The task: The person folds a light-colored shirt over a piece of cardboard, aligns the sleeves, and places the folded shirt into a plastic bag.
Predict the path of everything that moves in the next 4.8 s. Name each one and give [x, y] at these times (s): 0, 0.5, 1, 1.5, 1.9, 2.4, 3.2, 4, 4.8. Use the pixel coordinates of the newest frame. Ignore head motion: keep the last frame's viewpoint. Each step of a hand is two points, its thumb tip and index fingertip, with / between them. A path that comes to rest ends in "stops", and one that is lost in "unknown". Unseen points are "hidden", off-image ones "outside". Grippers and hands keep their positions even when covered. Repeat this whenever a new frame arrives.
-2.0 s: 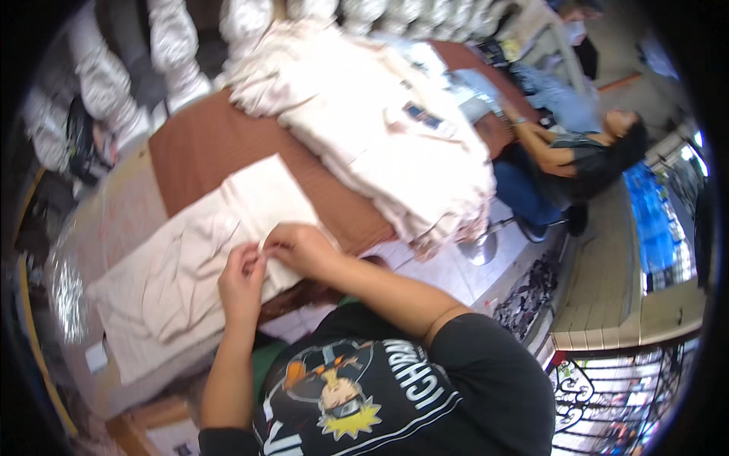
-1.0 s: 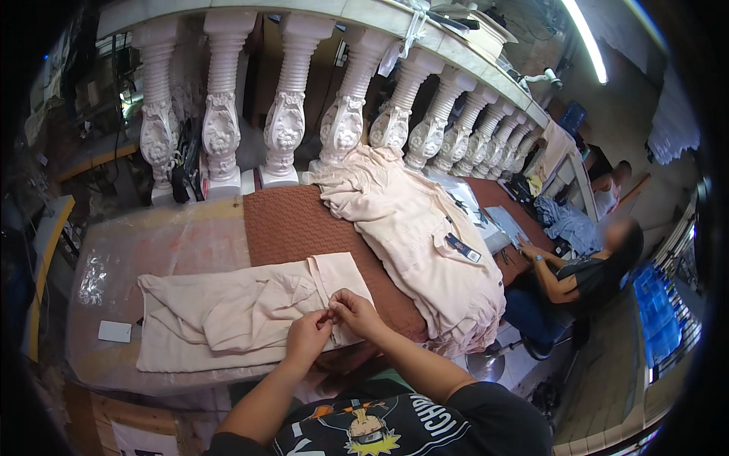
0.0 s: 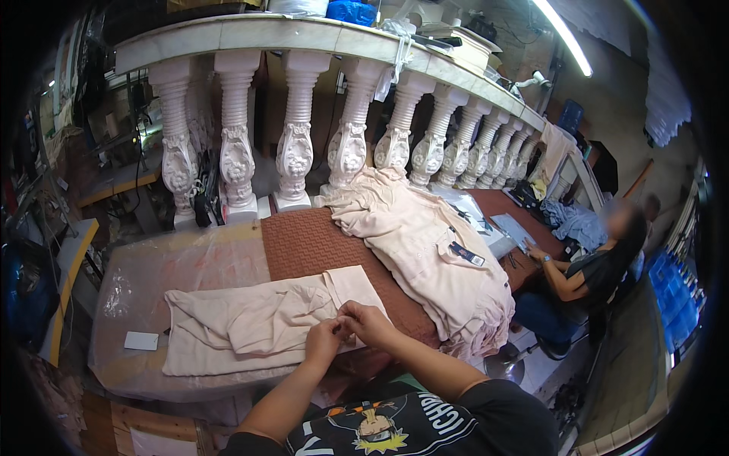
cream shirt with hang tag: [271, 321] [271, 321] [271, 321] [281, 326] [284, 325] [285, 325] [287, 326] [295, 322] [298, 316]
left hand: [348, 329]/[343, 329] [347, 325]/[343, 326] [334, 326]/[329, 325] [347, 321]/[340, 325] [348, 316]/[345, 323] [346, 314]/[342, 320] [345, 314]/[338, 319] [350, 343]/[341, 340] [304, 334]/[302, 329]
right hand: [341, 318]/[341, 317] [343, 327]/[342, 327] [375, 326]/[369, 310] [357, 348]/[357, 331] [359, 342]/[362, 335] [357, 347]/[362, 337] [354, 343]/[358, 335] [365, 323]/[366, 319] [375, 333]/[374, 327]

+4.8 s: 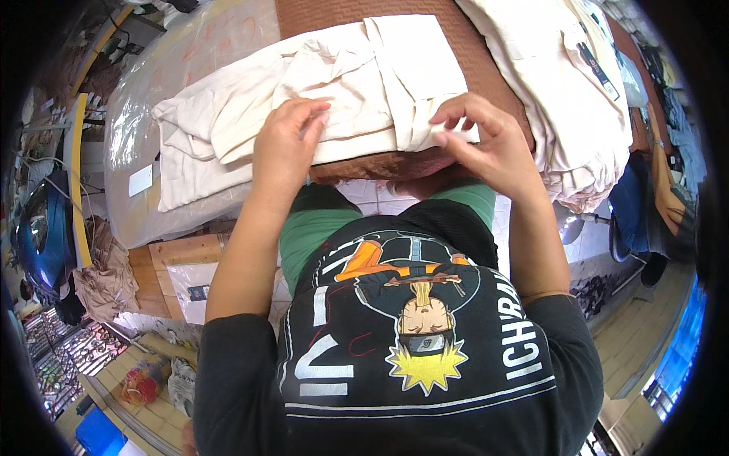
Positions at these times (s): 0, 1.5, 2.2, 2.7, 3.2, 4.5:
cream shirt with hang tag: [308, 93] [264, 135] [334, 94] [337, 91] [319, 99] [322, 97]
left hand: [323, 120]/[322, 111] outside [378, 72]/[390, 65] [394, 79]/[397, 71] [378, 67]/[387, 60] [369, 17]/[355, 14]
right hand: [439, 137]/[441, 124] [573, 125]/[552, 106] [410, 118]/[426, 122] [404, 119]/[424, 124] [406, 134]/[413, 135] [428, 144]/[424, 122]

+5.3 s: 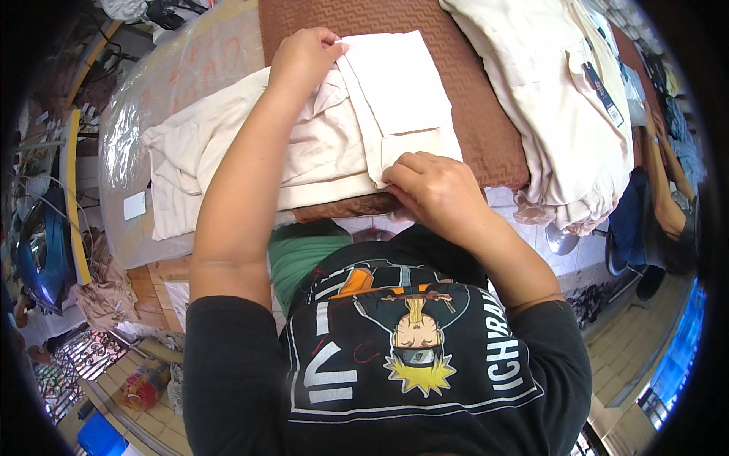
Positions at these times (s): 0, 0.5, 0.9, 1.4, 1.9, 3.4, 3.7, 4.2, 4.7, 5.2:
cream shirt with hang tag: [308, 128] [309, 131] [305, 139] [284, 146] [274, 146] [275, 148] [281, 143] [297, 141] [323, 145] [293, 150]
left hand: [346, 47]/[331, 41] [397, 155]/[406, 121] [443, 186]/[432, 129] [413, 162]/[415, 116] [423, 178]/[424, 127] [357, 183]/[348, 180] [344, 190]/[333, 182] [380, 123]/[363, 86] [420, 207]/[421, 142] [404, 182]/[410, 131]
right hand: [400, 189]/[401, 183] [454, 144]/[460, 141] [446, 154]/[460, 174] [466, 110]/[449, 68] [431, 63]/[406, 53] [372, 52]/[355, 47] [371, 45]/[349, 33] [458, 90]/[444, 66] [443, 192]/[451, 157] [452, 187]/[443, 145]

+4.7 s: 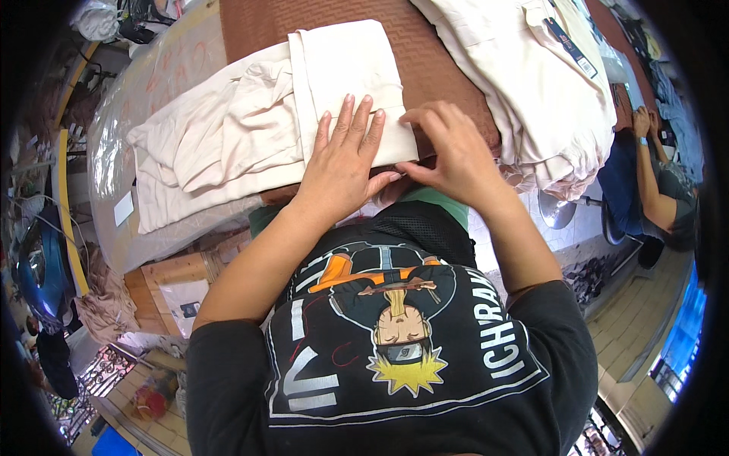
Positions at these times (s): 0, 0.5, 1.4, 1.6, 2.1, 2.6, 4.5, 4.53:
cream shirt with hang tag: [277, 120] [258, 124] [258, 122] [219, 132] [212, 141] [217, 140] [208, 143] [208, 142]
left hand: [391, 177]/[382, 112] [371, 154]/[369, 102] [344, 157]/[360, 122] [208, 156]/[239, 108] [156, 189]/[175, 169] [169, 187]/[167, 178] [202, 197]/[196, 189] [202, 196]/[196, 189]
right hand: [410, 158]/[411, 121] [417, 150]/[400, 108] [408, 2]/[398, 0] outside [182, 85]/[186, 80] [179, 79]/[184, 69] stops

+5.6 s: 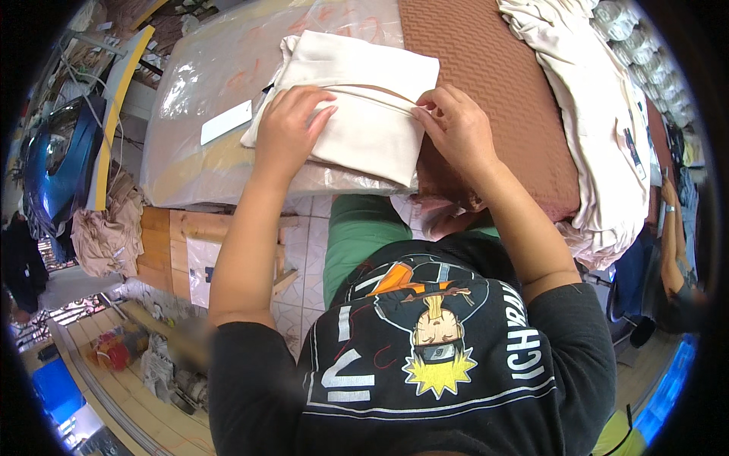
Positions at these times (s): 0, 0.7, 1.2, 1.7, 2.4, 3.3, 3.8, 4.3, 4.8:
left hand: [332, 113]/[330, 100] [373, 97]/[374, 88] [395, 137]/[405, 105] [399, 142]/[411, 114] [404, 170]/[404, 146] [265, 128]/[253, 127] [264, 136]/[261, 142] [256, 130]/[251, 131] [288, 50]/[284, 43]
right hand: [416, 115]/[422, 108] [427, 117]/[434, 115] [425, 129]/[433, 127] [425, 147]/[431, 144] [420, 146]/[430, 142] [371, 98]/[369, 85] [323, 45]/[332, 37] [311, 48]/[317, 41] [305, 42]/[308, 36]

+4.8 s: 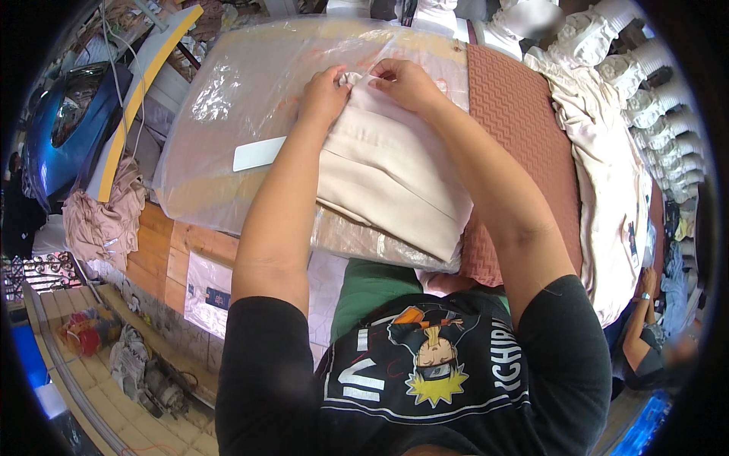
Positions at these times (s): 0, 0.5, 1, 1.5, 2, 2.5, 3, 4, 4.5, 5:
folded shirt packed in clear plastic bag: [210, 294] [210, 294] [210, 294] [210, 294] [210, 294] [210, 294] [210, 294] [210, 294] [220, 303] [218, 346]
left hand: [348, 85]/[343, 74] [356, 118]/[354, 99] [332, 175]/[324, 147] [423, 174]/[419, 138] [405, 171]/[409, 136] [404, 168]/[405, 133] [403, 164]/[403, 132] [222, 300]/[216, 313] [221, 300]/[219, 296] [162, 309]/[129, 252]
right hand: [371, 84]/[374, 77] [366, 90]/[370, 83] [459, 124]/[453, 105] [486, 187]/[486, 176] [469, 173]/[471, 169] [417, 201]/[430, 158] [455, 227]/[472, 186] [512, 224]/[510, 206] [476, 231]/[472, 212] [475, 290]/[484, 236]

